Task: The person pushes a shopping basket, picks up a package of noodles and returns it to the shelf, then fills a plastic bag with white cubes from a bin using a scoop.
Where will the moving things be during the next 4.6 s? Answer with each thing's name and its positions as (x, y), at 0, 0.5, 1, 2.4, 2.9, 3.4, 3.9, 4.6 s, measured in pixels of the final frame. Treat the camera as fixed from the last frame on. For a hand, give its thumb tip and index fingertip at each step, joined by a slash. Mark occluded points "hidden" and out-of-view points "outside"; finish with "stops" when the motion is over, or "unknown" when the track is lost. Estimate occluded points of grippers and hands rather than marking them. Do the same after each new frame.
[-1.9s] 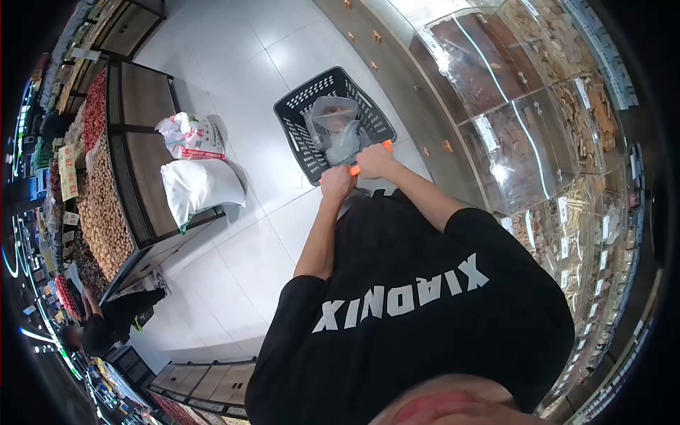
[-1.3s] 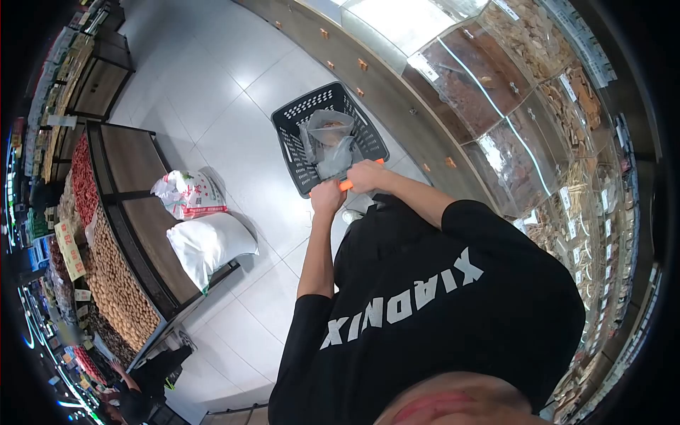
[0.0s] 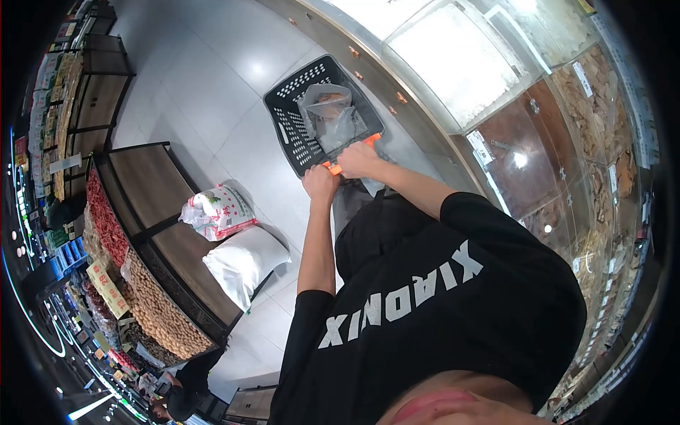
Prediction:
black shopping basket with orange handle: (322, 117) (288, 85) (277, 75) (248, 47) (245, 53) (255, 54) (273, 56) (296, 57)
left hand: (330, 173)/(324, 174) (304, 127)/(297, 129) (297, 116)/(291, 117) (271, 79)/(269, 82) (279, 84)/(275, 88) (294, 77)/(287, 86) (316, 70)/(310, 80) (333, 82)/(325, 91)
right hand: (349, 170)/(352, 167) (319, 123)/(323, 118) (311, 109)/(314, 104) (277, 67)/(277, 61) (277, 76)/(275, 64) (287, 68)/(286, 60) (312, 71)/(306, 58) (333, 77)/(329, 65)

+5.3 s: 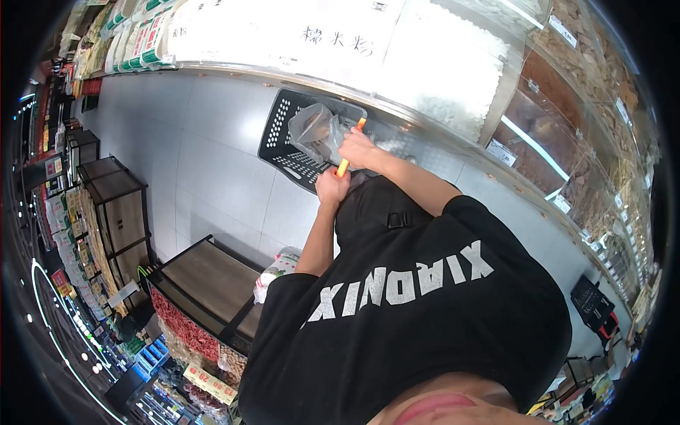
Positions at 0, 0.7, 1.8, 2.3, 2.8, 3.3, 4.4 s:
black shopping basket with orange handle: (309, 138) (289, 137) (259, 138) (259, 140) (264, 140) (260, 142) (263, 136)
left hand: (346, 173)/(339, 174) (336, 172)/(331, 172) (313, 156)/(311, 156) (310, 135)/(306, 140) (307, 117)/(304, 127) (304, 94)/(307, 95) (294, 239)/(298, 240)
right hand: (354, 159)/(353, 157) (340, 155)/(339, 153) (302, 145)/(314, 133) (307, 134)/(301, 111) (322, 158)/(312, 129) (313, 124)/(316, 120) (328, 136)/(335, 133)

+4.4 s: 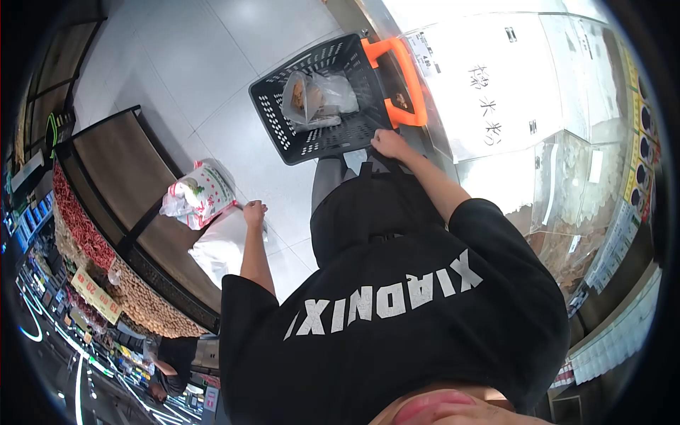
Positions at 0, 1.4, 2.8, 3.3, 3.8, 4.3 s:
empty translucent plastic bag: (337, 93) (326, 81) (327, 91) stops
left hand: (259, 201)/(261, 201) (322, 100)/(325, 102) (328, 98)/(331, 114) (328, 114)/(324, 115) (334, 118)/(334, 117) (344, 119)/(337, 117)
right hand: (373, 142)/(378, 142) (333, 88)/(339, 88) (342, 110)/(342, 112) (338, 122)/(340, 124) (340, 114)/(346, 100) (340, 117)/(338, 112)

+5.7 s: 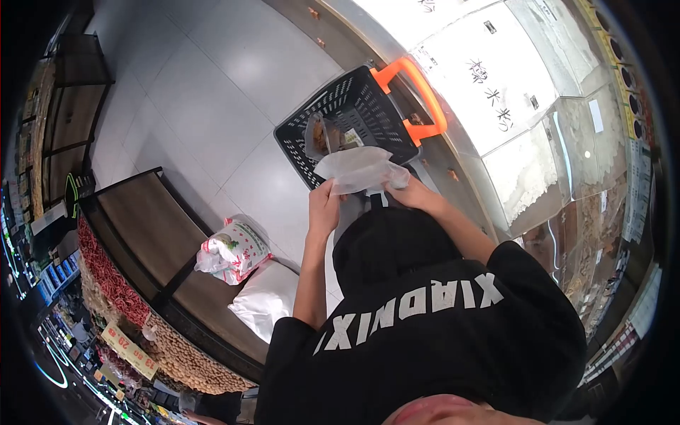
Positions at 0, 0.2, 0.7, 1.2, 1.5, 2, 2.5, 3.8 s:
empty translucent plastic bag: (359, 170) (355, 190) (467, 284) (550, 278) (555, 272) (574, 283) (550, 216) (536, 186)
left hand: (339, 182)/(345, 192) (376, 204)/(377, 211) (461, 212)/(466, 206) (541, 271)/(539, 290) (549, 250)/(549, 271) (565, 199)/(558, 230) (549, 199)/(550, 209) (537, 157)/(531, 165)
right hand: (383, 186)/(377, 171) (369, 210)/(362, 189) (455, 291)/(461, 282) (579, 257)/(563, 249) (572, 267)/(564, 254) (594, 298)/(592, 285) (575, 198)/(570, 198) (547, 203)/(542, 187)

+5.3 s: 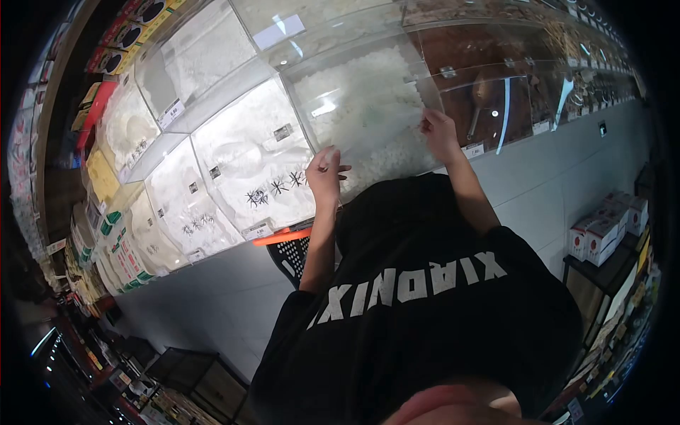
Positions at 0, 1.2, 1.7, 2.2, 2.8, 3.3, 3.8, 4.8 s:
empty translucent plastic bag: (377, 133) (370, 132) (377, 122) (379, 116) (369, 94) (371, 107) (371, 116) (337, 190)
left hand: (336, 151)/(334, 147) (316, 151)/(315, 147) (308, 141)/(307, 140) (299, 137)/(298, 137) (250, 131)/(242, 129) (234, 143)/(225, 138) (261, 129)/(254, 126) (370, 296)/(376, 301)
right hand: (426, 112)/(422, 114) (429, 98)/(423, 99) (446, 87)/(439, 89) (464, 76)/(451, 81) (474, 38)/(460, 41) (505, 40)/(494, 42) (479, 36)/(471, 39) outside

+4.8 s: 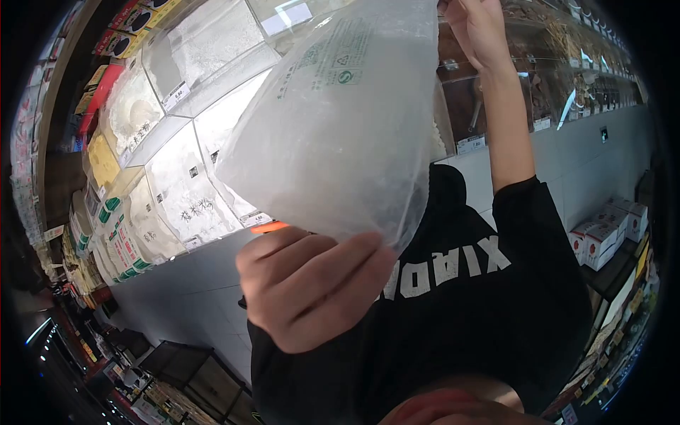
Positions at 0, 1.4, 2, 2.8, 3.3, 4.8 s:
black shopping basket with orange handle: (272, 228) (272, 228) (272, 228) (272, 228) (272, 228) (427, 316)
empty translucent plastic bag: (340, 127) (261, 164) (272, 165) (276, 168) hidden hidden
left hand: (372, 250)/(379, 248) (319, 139)/(290, 118) (319, 138)/(291, 118) (318, 154)/(296, 142) (324, 213)/(331, 190) (400, 256)/(390, 257)
right hand: outside (323, 136)/(318, 123) (352, 194)/(346, 179) (454, 26)/(428, 36) (479, 85)/(457, 97) (470, 176)/(467, 180)

